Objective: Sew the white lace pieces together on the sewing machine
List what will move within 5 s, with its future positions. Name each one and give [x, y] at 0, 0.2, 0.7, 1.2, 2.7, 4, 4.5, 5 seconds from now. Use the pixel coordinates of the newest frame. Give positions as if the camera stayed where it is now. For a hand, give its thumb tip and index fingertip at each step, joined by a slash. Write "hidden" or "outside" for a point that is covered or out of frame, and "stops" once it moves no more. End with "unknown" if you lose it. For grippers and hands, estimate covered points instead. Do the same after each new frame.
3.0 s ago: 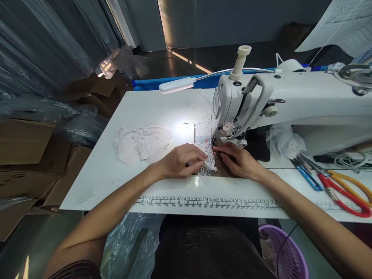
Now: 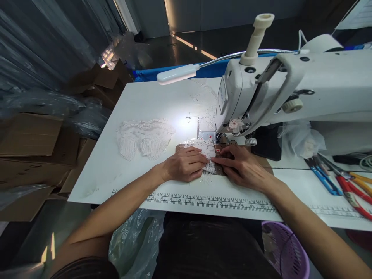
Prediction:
white lace piece: [202, 156] [202, 155] [201, 157] [203, 160] [206, 153] [209, 153] [210, 150] [206, 144]
left hand: [203, 168]/[207, 170] [203, 169]/[206, 171] [207, 174]/[206, 175] [208, 160]/[210, 155] [214, 154]/[217, 143] [214, 152]/[218, 145] [216, 147]/[216, 140] [208, 132]/[210, 130]
right hand: [225, 167]/[212, 162] [224, 167]/[211, 161] [224, 166]/[212, 162] [224, 166]/[212, 163] [225, 162]/[213, 154] [226, 159]/[216, 149] [225, 155]/[216, 147] [225, 160]/[216, 150]

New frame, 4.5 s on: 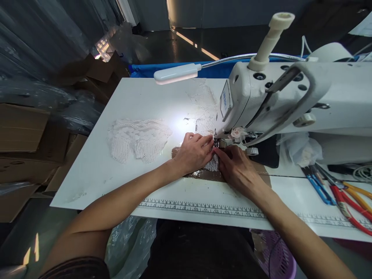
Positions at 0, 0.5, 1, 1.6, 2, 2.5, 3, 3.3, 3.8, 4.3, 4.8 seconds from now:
white lace piece: [208, 155] [204, 149] [208, 150] [205, 149] [207, 146] [207, 145] [207, 145] [207, 145] [207, 145] [205, 142] [205, 137]
left hand: [214, 152]/[215, 144] [207, 136]/[209, 134] [208, 157]/[213, 153] [215, 173]/[215, 160] [208, 158]/[214, 157] [211, 165]/[212, 165] [211, 166]/[209, 169] [211, 168]/[210, 169] [210, 168]/[211, 170] [208, 175]/[210, 171] [209, 174]/[211, 164]
right hand: [223, 160]/[214, 152] [223, 166]/[214, 155] [230, 160]/[222, 152] [218, 166]/[215, 163] [222, 167]/[212, 160] [223, 176]/[212, 172] [227, 162]/[217, 152] [225, 163]/[216, 152] [225, 165]/[214, 156] [225, 165]/[214, 156] [225, 161]/[216, 151]

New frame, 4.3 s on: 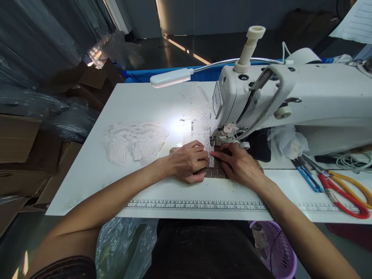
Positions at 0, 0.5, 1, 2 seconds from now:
white lace piece: [202, 141] [200, 136] [201, 134] [200, 129]
left hand: [206, 172]/[208, 168] [206, 171]/[208, 162] [207, 166]/[210, 155] [209, 163]/[212, 145]
right hand: [222, 162]/[211, 154] [221, 158]/[212, 149] [219, 158]/[212, 150] [233, 142]/[227, 145]

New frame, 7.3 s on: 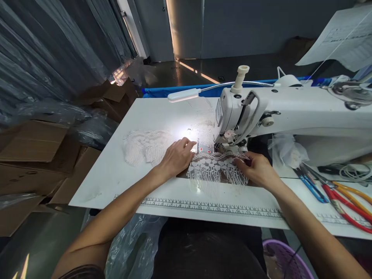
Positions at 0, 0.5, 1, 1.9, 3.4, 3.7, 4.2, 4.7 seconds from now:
white lace piece: [217, 167] [212, 168] [204, 165] stops
left hand: [196, 155]/[198, 149] [214, 188]/[209, 157] [203, 165]/[199, 152] [204, 165]/[199, 153] [203, 165]/[198, 152] [202, 165]/[198, 152] [201, 160]/[198, 152] [211, 166]/[213, 162]
right hand: [234, 159]/[239, 167] [218, 161]/[214, 161] [219, 167]/[210, 159] [222, 169]/[213, 162] [224, 176]/[212, 172] stops

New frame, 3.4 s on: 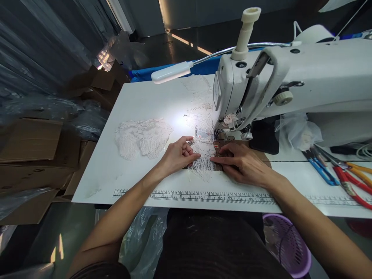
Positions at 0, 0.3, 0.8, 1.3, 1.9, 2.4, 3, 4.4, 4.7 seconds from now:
white lace piece: [202, 157] [203, 157] [200, 157] [202, 157] [205, 152] [205, 151] [206, 153] [205, 143] [202, 141]
left hand: [201, 155]/[196, 141] [201, 155]/[196, 141] [199, 150]/[196, 140] [210, 155]/[212, 150] [212, 151]/[215, 141] [211, 151]/[216, 140] [212, 150]/[215, 146] [206, 132]/[209, 125] [210, 124]/[208, 118]
right hand: [225, 165]/[211, 161] [224, 165]/[211, 161] [223, 165]/[210, 160] [224, 165]/[211, 160] [224, 161]/[213, 154] [223, 159]/[213, 153] [225, 159]/[213, 153] [224, 156]/[213, 147] [225, 156]/[213, 146]

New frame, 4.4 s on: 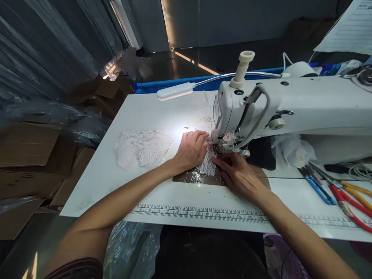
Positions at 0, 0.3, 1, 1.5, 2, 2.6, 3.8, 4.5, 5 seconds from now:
white lace piece: [205, 157] [202, 154] [206, 156] [206, 155] [206, 153] [206, 152] [204, 146] [203, 142] [203, 140]
left hand: [206, 145]/[208, 139] [209, 138]/[208, 132] [210, 170]/[209, 172] [210, 170]/[213, 169] [210, 170]/[213, 171] [210, 172]/[211, 174] [211, 177]/[214, 167] [212, 174]/[214, 159] [213, 171]/[213, 154]
right hand: [223, 171]/[212, 161] [224, 171]/[212, 160] [218, 180]/[215, 170] [222, 171]/[218, 169] [225, 165]/[219, 156] [224, 168]/[215, 158] [222, 166]/[214, 157] [222, 167]/[215, 158] [226, 164]/[218, 155]

